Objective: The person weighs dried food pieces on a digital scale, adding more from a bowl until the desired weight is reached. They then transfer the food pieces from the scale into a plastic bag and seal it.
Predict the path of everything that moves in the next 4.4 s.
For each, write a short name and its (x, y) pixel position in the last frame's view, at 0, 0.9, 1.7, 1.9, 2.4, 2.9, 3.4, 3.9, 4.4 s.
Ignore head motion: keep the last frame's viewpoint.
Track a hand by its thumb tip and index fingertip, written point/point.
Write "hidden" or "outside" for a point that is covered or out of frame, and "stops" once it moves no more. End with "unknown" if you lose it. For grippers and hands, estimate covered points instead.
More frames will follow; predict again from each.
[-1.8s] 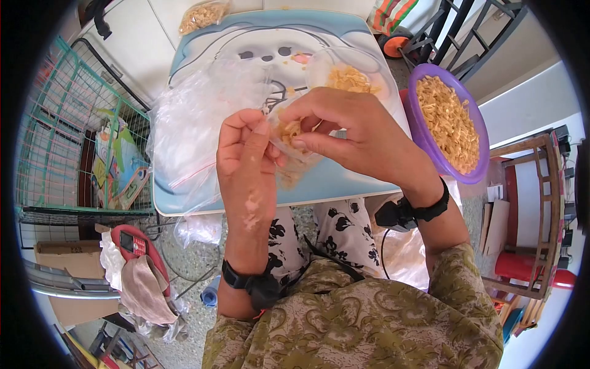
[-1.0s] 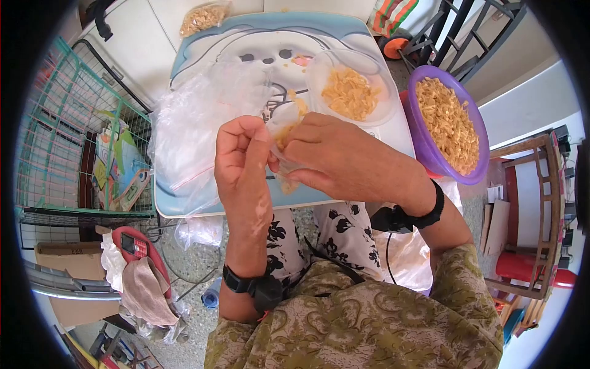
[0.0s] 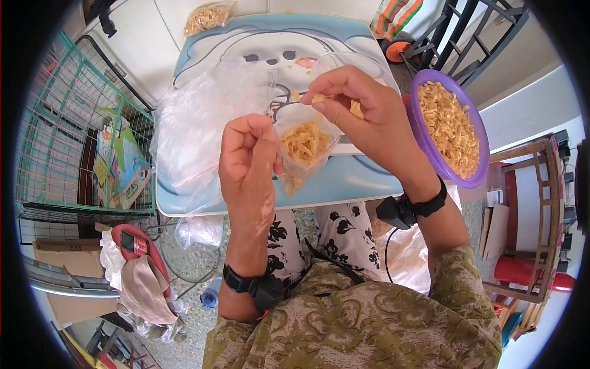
clear zip bag with dried food: (302, 150) (292, 167) (305, 150) (307, 150) (306, 150) (309, 149) (309, 148) (300, 155) (299, 153)
bunch of yellow dried food strips: (357, 91) (357, 91) (346, 98) (347, 98) (350, 97) (363, 78) (349, 88) (304, 142) (305, 129)
right hand: (321, 104)/(318, 94) (309, 165)/(296, 160) (363, 101)/(353, 86) (361, 104)/(351, 85) (362, 92)/(354, 83) (370, 69)/(366, 60) (360, 81)/(352, 67) (316, 139)/(304, 132) (325, 133)/(310, 113)

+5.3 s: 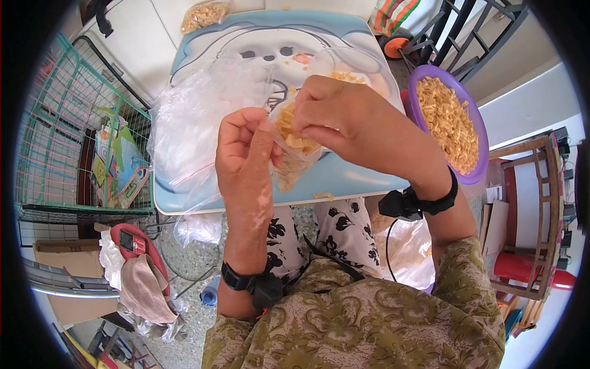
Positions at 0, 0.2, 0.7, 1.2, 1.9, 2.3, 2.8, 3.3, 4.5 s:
clear zip bag with dried food: (293, 150) (289, 159) (289, 148) (297, 144) (305, 142) (298, 145) (299, 143) hidden (303, 141)
bunch of yellow dried food strips: (348, 78) (348, 78) (348, 78) (348, 78) (348, 78) (348, 78) (348, 78) (343, 91) (348, 84)
right hand: (312, 135)/(307, 125) (297, 143)/(294, 142) (321, 153)/(305, 148) (351, 163)/(343, 150) (347, 160)/(353, 155) (323, 133)/(307, 120) (353, 113)/(332, 94) (360, 101)/(353, 75) (353, 72)/(351, 67)

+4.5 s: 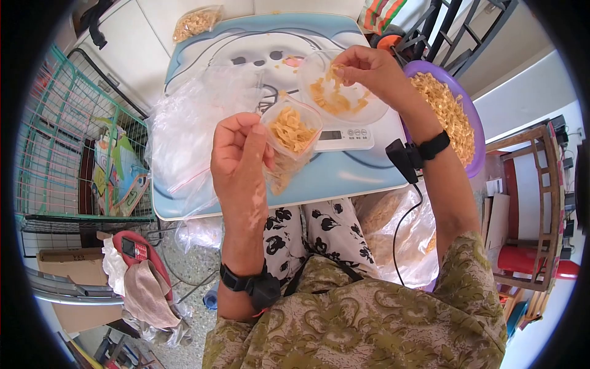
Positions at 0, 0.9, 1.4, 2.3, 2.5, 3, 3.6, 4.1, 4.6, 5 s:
clear zip bag with dried food: (290, 144) (283, 162) (276, 158) (267, 160) (265, 158) (271, 144) (270, 145) (273, 145) (277, 145) (268, 146)
bunch of yellow dried food strips: (336, 85) (301, 114) (272, 140) (324, 97) (324, 97) (324, 97) (321, 97) (324, 96) (299, 94) (247, 129)
left hand: (260, 124)/(257, 117) (265, 125)/(260, 118) (251, 128)/(247, 119) (240, 125)/(237, 118) (247, 125)/(243, 117) (235, 126)/(233, 118) (235, 126)/(234, 118) unknown
right hand: (340, 73)/(339, 68) (285, 135)/(287, 128) (285, 139)/(279, 125) (287, 156)/(277, 142) (285, 167)/(276, 156) (357, 90)/(350, 80) (338, 104)/(318, 81) (336, 95)/(331, 88) (307, 102)/(302, 96) (288, 116)/(285, 105)

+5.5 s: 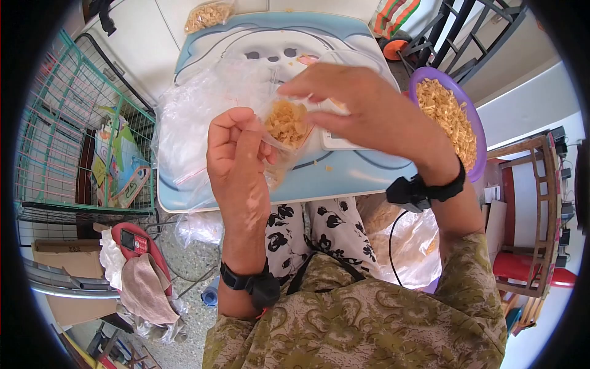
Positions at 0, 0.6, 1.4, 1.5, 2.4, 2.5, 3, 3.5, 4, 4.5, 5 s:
clear zip bag with dried food: (286, 138) (295, 135) (295, 134) (294, 134) (295, 135) (293, 134) (283, 140) (278, 155) (277, 142) (275, 145) (274, 151)
bunch of yellow dried food strips: (329, 103) (347, 98) (345, 89) (346, 89) (356, 74) (355, 66) (287, 114) hidden hidden hidden hidden
left hand: (254, 119)/(252, 111) (259, 118)/(256, 109) (259, 117)/(256, 110) (259, 117)/(256, 109) (261, 117)/(259, 108) (259, 118)/(258, 109) (249, 121)/(247, 113) (253, 122)/(249, 114) (244, 123)/(241, 115) (238, 125)/(234, 118) (234, 123)/(229, 114)
right hand: (315, 105)/(297, 92) (358, 96)/(359, 87) (345, 92)/(339, 80) (345, 92)/(339, 79) (348, 74)/(345, 70) (347, 65)/(343, 60) (299, 117)/(288, 104) (283, 133)/(285, 132) (320, 144)/(300, 139) (308, 151)/(293, 142) (296, 146)/(303, 138)

